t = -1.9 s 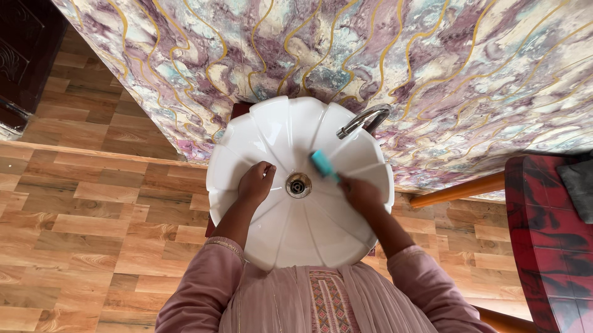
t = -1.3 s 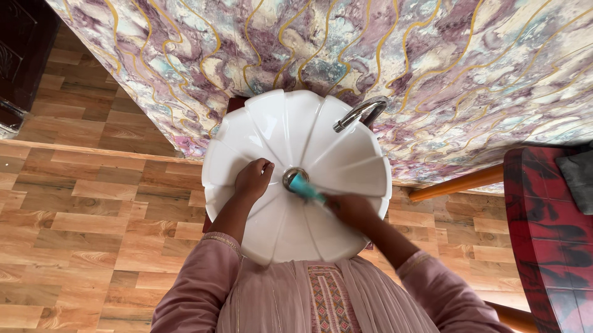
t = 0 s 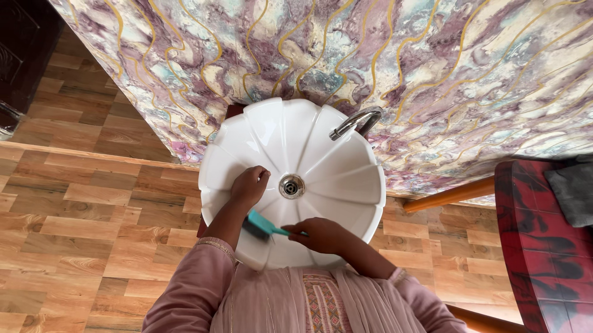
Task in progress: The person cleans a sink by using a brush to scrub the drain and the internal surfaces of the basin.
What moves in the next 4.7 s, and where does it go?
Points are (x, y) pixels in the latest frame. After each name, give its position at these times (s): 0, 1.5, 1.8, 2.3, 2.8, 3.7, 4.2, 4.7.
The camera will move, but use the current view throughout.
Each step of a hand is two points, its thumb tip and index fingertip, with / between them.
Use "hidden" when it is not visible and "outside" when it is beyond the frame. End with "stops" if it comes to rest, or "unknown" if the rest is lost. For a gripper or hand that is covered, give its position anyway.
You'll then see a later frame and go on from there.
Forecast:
teal scrub brush: (281, 231) (292, 202) (310, 177) (236, 185) (213, 174) (255, 206) (266, 212) (264, 240)
left hand: (268, 172)/(266, 174) (280, 179)/(266, 162) (285, 186)/(271, 168) (269, 186)/(263, 169) (251, 174)/(250, 157) (282, 211)/(283, 201) (294, 230)/(294, 213) (296, 230)/(296, 223)
right hand: (295, 237)/(287, 230) (299, 211)/(294, 194) (300, 203)/(309, 172) (299, 202)/(298, 192) (306, 193)/(304, 187) (308, 190)/(306, 187) (307, 188)/(306, 185) (305, 192)/(305, 190)

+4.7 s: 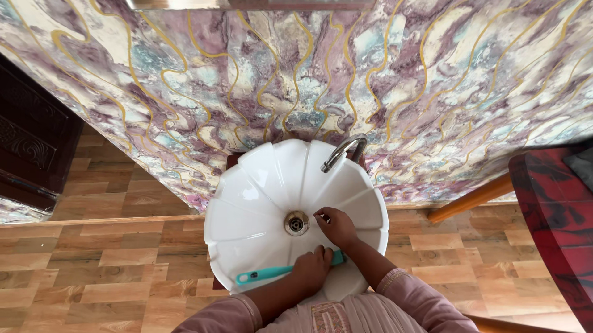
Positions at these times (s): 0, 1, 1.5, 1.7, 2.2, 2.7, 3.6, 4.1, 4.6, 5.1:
teal scrub brush: (287, 269) (275, 256) (271, 256) (255, 274) (323, 234) (282, 263) (250, 250) (334, 280) (276, 245) (218, 195)
left hand: (317, 255)/(317, 247) (304, 258)/(307, 243) (300, 246)/(302, 235) (297, 270)/(301, 255) (320, 241)/(313, 230) (307, 255)/(305, 238) (285, 247)/(283, 231) (331, 286)/(323, 267) (300, 231)/(298, 223) (246, 180)/(251, 166)
right hand: (317, 217)/(317, 215) (317, 216)/(317, 213) (318, 217)/(317, 216) (318, 218)/(317, 217) (326, 215)/(325, 196) (323, 215)/(319, 208) stops

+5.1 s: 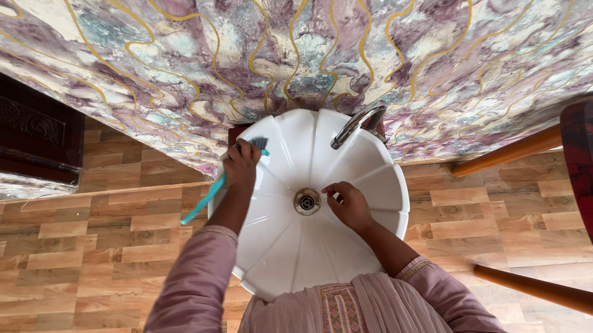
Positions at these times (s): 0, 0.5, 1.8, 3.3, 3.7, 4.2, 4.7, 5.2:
teal scrub brush: (221, 182) (260, 201) (300, 179) (356, 164) (369, 167) (425, 187) (418, 226) (395, 247)
left hand: (249, 163)/(252, 148) (293, 178)/(293, 167) (333, 166)/(331, 149) (322, 207)/(310, 191) (325, 207)/(315, 193) (323, 202)/(316, 194) (325, 200)/(319, 194) (274, 195)/(270, 185)
right hand: (331, 199)/(326, 192) (330, 197)/(327, 190) (337, 192)/(335, 186) (359, 202)/(362, 166) (383, 201)/(365, 175) (457, 216)/(428, 183) (449, 255)/(419, 226) (421, 257)/(393, 236)

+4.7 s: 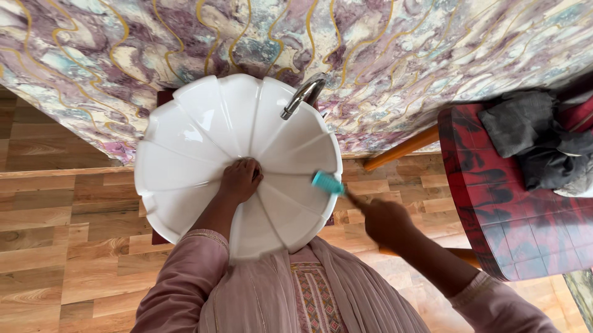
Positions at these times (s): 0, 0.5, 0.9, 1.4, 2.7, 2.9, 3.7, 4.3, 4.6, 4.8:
teal scrub brush: (345, 192) (325, 213) (290, 221) (305, 201) (322, 189) (333, 178) (265, 184) (243, 209) (254, 194) (245, 198)
left hand: (261, 176)/(255, 170) (212, 164)/(207, 154) (205, 182)/(207, 174) (209, 180)/(205, 170) (212, 181)/(207, 169) (214, 182)/(207, 169) (203, 179)/(206, 167) (193, 162)/(185, 147) (200, 162)/(187, 147) (201, 167)/(188, 147)
right hand: (368, 215)/(346, 192) (346, 219)/(324, 204) (304, 220)/(285, 205) (318, 214)/(306, 202) (335, 192)/(325, 185) (342, 186)/(333, 178) (281, 187)/(272, 175) (258, 213)/(250, 200) (264, 203)/(256, 191) (254, 207)/(245, 194)

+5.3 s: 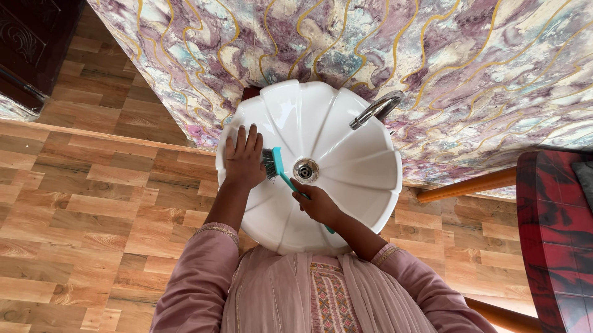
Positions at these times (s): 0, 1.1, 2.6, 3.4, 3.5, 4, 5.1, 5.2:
teal scrub brush: (291, 186) (279, 216) (272, 189) (292, 160) (297, 171) (280, 121) (379, 179) (350, 182)
left hand: (259, 166)/(257, 135) (237, 138)/(214, 132) (224, 135)/(221, 140) (222, 136)/(222, 142) (223, 137)/(223, 143) (224, 134)/(220, 141) (233, 134)/(217, 132) (236, 138)/(219, 131)
right hand: (295, 195)/(291, 180) (299, 222)/(288, 208) (288, 196)/(279, 179) (306, 179)/(298, 157) (313, 192)/(304, 168) (288, 139)/(286, 119) (381, 195)/(380, 181) (349, 199)/(349, 184)

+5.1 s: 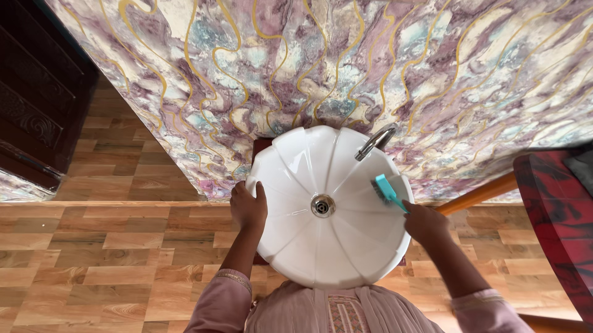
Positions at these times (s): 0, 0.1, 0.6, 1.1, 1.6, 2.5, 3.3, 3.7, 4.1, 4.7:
teal scrub brush: (400, 204) (374, 211) (395, 208) (312, 214) (307, 231) (376, 177) (355, 228) (318, 232) (361, 221) (363, 205)
left hand: (259, 184)/(245, 185) (262, 187)/(246, 183) (260, 193)/(238, 179) (255, 197)/(236, 192) (255, 199)/(234, 191) (257, 198)/(237, 192) (268, 197)/(261, 171) (272, 202)/(266, 175) (272, 202)/(265, 177) (272, 205)/(265, 180)
right hand: (406, 220)/(402, 206) (376, 228)/(373, 213) (394, 225)/(395, 206) (327, 231)/(320, 212) (325, 241)/(312, 222) (372, 206)/(374, 184) (367, 239)/(363, 218) (333, 249)/(327, 228) (374, 234)/(368, 219) (383, 215)/(376, 213)

